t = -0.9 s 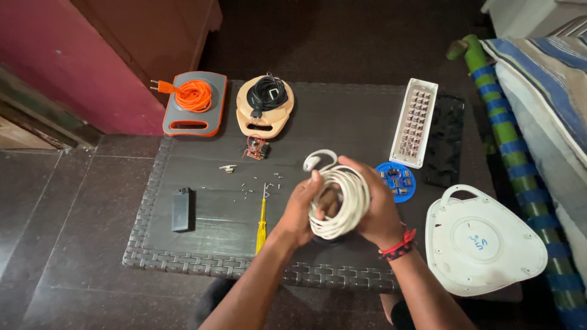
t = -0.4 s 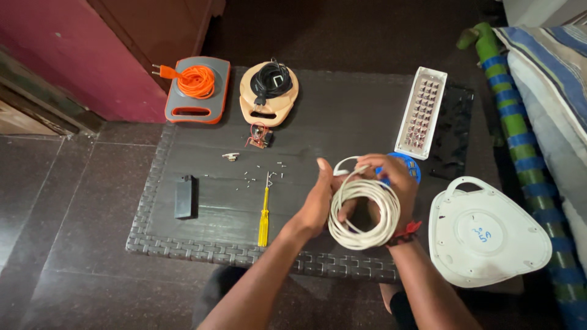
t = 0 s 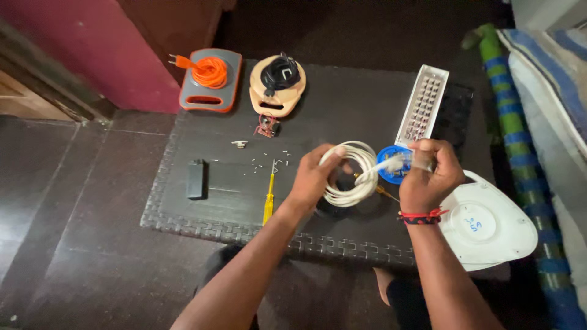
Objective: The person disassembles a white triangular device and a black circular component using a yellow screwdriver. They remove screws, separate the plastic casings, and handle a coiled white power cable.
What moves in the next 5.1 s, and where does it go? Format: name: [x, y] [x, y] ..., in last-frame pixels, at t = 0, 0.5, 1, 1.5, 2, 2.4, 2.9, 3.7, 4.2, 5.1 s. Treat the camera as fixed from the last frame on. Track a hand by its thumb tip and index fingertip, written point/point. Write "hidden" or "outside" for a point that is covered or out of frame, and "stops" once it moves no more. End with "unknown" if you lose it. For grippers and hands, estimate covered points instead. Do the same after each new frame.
coiled white power cable: [349, 174] [323, 201] [324, 239] [325, 262] [343, 258] [343, 263] [339, 260] [379, 249] [408, 275] [365, 269]
left hand: [342, 149]/[348, 158] [310, 189]/[311, 187] [318, 240]/[309, 225] [321, 283]/[316, 265] [328, 266]/[342, 254] [328, 281]/[332, 263] [326, 273]/[328, 268] [268, 240]/[321, 259] [231, 233]/[267, 228] [333, 285]/[334, 243]
right hand: [420, 145]/[415, 144] [336, 219]/[340, 210] [341, 238]/[359, 213] [348, 251]/[331, 261] [348, 255]/[333, 258] [342, 253]/[331, 240] [328, 267]/[333, 233] [406, 217]/[394, 213] [442, 221]/[424, 221] [436, 235]/[367, 222]

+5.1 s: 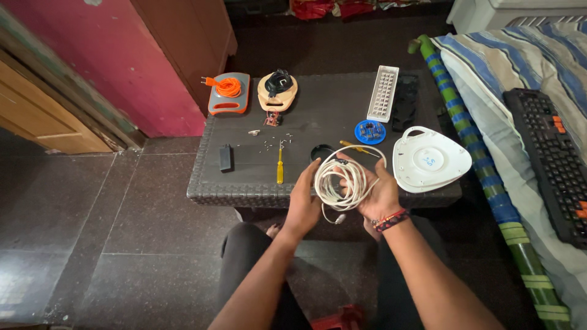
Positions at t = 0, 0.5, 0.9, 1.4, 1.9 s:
coiled white power cable: [342, 183] [348, 186] [340, 173] [327, 188] [299, 177]
left hand: [322, 193]/[318, 159] [329, 201]/[339, 170] [350, 195]/[326, 160] [331, 198]/[320, 167] [280, 159]/[278, 155]
right hand: [384, 158]/[340, 158] [370, 170]/[342, 155] [372, 178]/[344, 145] [343, 198]/[326, 167] [385, 188]/[372, 188]

